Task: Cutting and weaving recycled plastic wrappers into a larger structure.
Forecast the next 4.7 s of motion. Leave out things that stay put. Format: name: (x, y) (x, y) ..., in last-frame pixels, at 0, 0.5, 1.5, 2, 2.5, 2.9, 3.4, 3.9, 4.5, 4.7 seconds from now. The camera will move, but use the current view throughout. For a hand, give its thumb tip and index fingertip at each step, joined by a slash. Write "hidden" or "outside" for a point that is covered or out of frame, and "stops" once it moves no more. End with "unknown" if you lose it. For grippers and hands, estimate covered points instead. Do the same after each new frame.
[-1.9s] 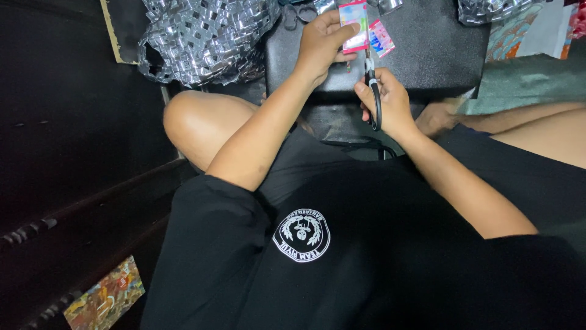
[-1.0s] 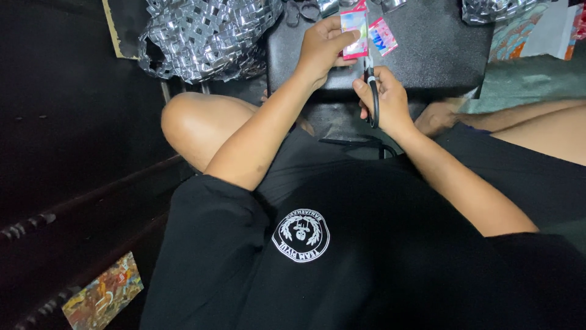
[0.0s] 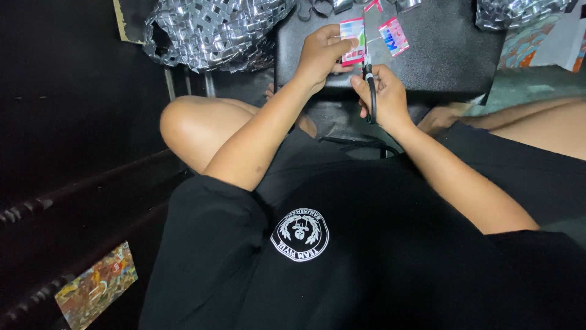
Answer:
black-handled scissors: (368, 73) (434, 29) (426, 34) stops
pink and pastel plastic wrapper piece: (353, 41) (362, 18) (368, 41) (378, 55) (389, 52) (389, 52) (393, 52) (415, 27) (416, 23) (409, 27)
left hand: (353, 44)/(351, 31) (358, 26)/outside (374, 48)/(378, 21) (385, 64)/(386, 31) (382, 53)/(394, 14) (389, 53)/(390, 15) (398, 57)/(396, 16) (395, 48)/(395, 29) (394, 48)/(392, 31) (397, 53)/(399, 27)
right hand: (355, 80)/(360, 79) (412, 56)/(439, 45) (407, 38)/(407, 40) (405, 36)/(398, 34) (407, 65)/(416, 30) (403, 61)/(407, 34) (406, 64)/(406, 48) (428, 31)/(422, 34) (433, 23)/(424, 29) (420, 32)/(412, 36)

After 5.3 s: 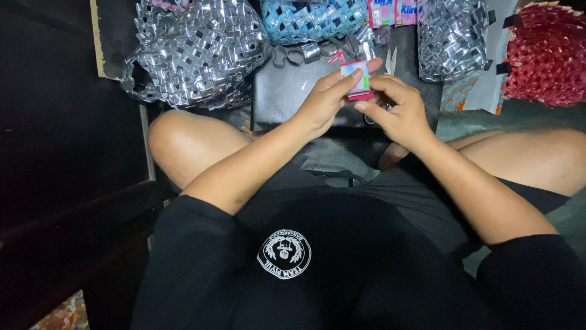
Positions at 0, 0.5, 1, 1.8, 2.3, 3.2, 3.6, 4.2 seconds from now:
black-handled scissors: (387, 77) (387, 77) (389, 85) (393, 88) (421, 77) (388, 90) (401, 79) (391, 92)
pink and pastel plastic wrapper piece: (356, 81) (360, 81) (352, 73) (347, 70) (354, 88) (334, 55) (367, 92) (354, 93)
left hand: (364, 67)/(374, 74) (366, 81)/(376, 72) (358, 77)/(366, 68) (341, 82)/(362, 79) (355, 92)/(364, 94) (341, 66)/(346, 45) (365, 111)/(376, 92) (356, 95)/(364, 87)
right hand: (358, 103)/(364, 87) (367, 96)/(366, 103) (378, 107)/(395, 95) (389, 115)/(409, 97) (413, 101)/(428, 67) (376, 114)/(388, 85) (376, 104)/(401, 72) (365, 116)/(386, 86)

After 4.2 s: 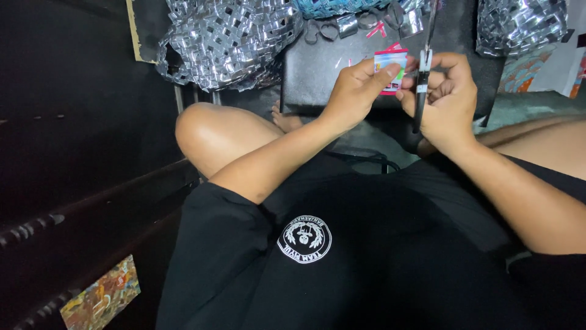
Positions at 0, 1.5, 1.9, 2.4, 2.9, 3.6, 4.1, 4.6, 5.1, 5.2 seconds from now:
black-handled scissors: (424, 73) (399, 99) (398, 97) (399, 98) (398, 98) (396, 100) (395, 102) (415, 77) (444, 54) (444, 57)
pink and pastel plastic wrapper piece: (390, 72) (356, 71) (356, 70) (357, 70) (357, 70) (357, 76) (359, 80) (361, 65) (368, 58) (369, 57)
left hand: (392, 74)/(402, 64) (360, 78)/(361, 81) (359, 78)/(365, 79) (359, 78)/(363, 80) (359, 77)/(360, 82) (361, 83)/(365, 85) (360, 90)/(368, 91) (367, 69)/(369, 72) (374, 69)/(381, 67) (377, 71)/(380, 69)
right hand: (401, 97)/(428, 63) (395, 126)/(391, 107) (397, 125)/(391, 106) (395, 126)/(391, 106) (394, 128)/(391, 108) (391, 129)/(389, 110) (389, 129)/(389, 111) (397, 102)/(412, 72) (430, 86)/(460, 48) (430, 88)/(460, 56)

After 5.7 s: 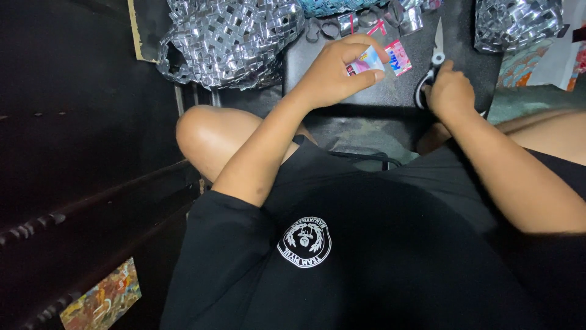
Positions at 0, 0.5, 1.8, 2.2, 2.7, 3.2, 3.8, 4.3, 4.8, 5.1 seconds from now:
black-handled scissors: (437, 66) (433, 58) (423, 72) (429, 72) (428, 65) (446, 40) (425, 48) (428, 58) (422, 92) (420, 92)
pink and pastel plastic wrapper piece: (365, 63) (371, 76) (390, 61) (382, 47) (381, 54) (412, 45) (397, 58) (383, 48) (375, 57) (376, 60)
left hand: (377, 78)/(383, 68) (379, 88)/(380, 81) (390, 72)/(397, 65) (384, 62)/(390, 50) (381, 71)/(388, 58) (396, 85)/(406, 48) (398, 60)/(400, 60) (385, 56)/(385, 48) (379, 70)/(379, 60) (379, 72)/(381, 62)
right hand: (429, 88)/(449, 73) (389, 86)/(386, 80) (413, 101)/(428, 86) (423, 102)/(440, 80) (423, 90)/(438, 72) (407, 70)/(432, 38) (405, 79)/(425, 45) (397, 92)/(420, 53) (416, 125)/(415, 96) (415, 126)/(412, 97)

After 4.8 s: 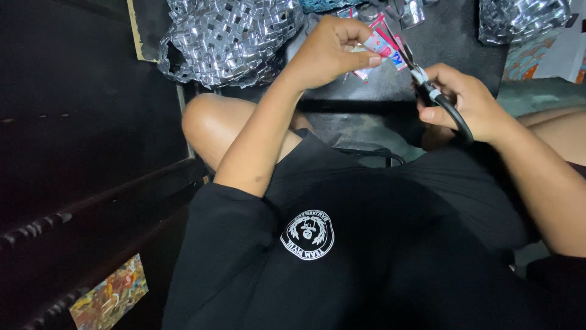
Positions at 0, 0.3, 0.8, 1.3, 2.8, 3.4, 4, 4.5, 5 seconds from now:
black-handled scissors: (425, 84) (423, 84) (420, 86) (419, 86) (416, 88) (427, 77) (443, 57) (448, 62) (450, 56)
pink and pastel plastic wrapper piece: (375, 50) (375, 52) (375, 56) (375, 58) (373, 58) (374, 56) (373, 37) (363, 15) (390, 38)
left hand: (378, 62)/(379, 52) (379, 64)/(380, 54) (377, 70)/(377, 59) (378, 71)/(378, 63) (377, 71)/(377, 60) (378, 69)/(378, 58) (380, 45)/(373, 49) (363, 31)/(364, 2) (374, 44)/(381, 43)
right hand: (418, 118)/(418, 89) (417, 120)/(415, 90) (416, 119)/(414, 90) (415, 119)/(414, 91) (411, 121)/(415, 93) (416, 108)/(421, 79) (431, 90)/(460, 62) (439, 92)/(465, 68) (433, 63)/(441, 64)

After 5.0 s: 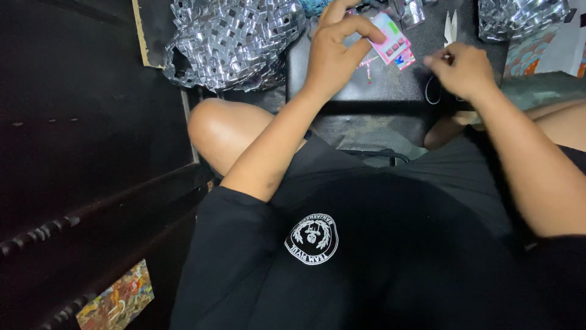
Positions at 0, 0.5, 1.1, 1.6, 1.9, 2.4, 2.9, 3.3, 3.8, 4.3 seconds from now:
black-handled scissors: (449, 57) (449, 57) (452, 53) (453, 57) (453, 58) (447, 58) (397, 70) (394, 69) stops
pink and pastel plastic wrapper piece: (387, 38) (407, 51) (397, 33) (390, 40) (384, 29) (385, 18) (373, 18) stops
left hand: (371, 45)/(378, 44) (376, 60)/(393, 13) (388, 49)/(384, 24) (384, 47)/(381, 22) (377, 32)/(366, 12) (381, 36)/(376, 4) (371, 32)/(361, 4) (373, 33)/(364, 5) stops
right hand: (432, 62)/(440, 63) (422, 59)/(419, 58) (438, 77)/(457, 60) (441, 88)/(464, 65) (442, 87)/(469, 61) (436, 80)/(451, 71) (387, 96)/(392, 69) (387, 91)/(388, 65) stops

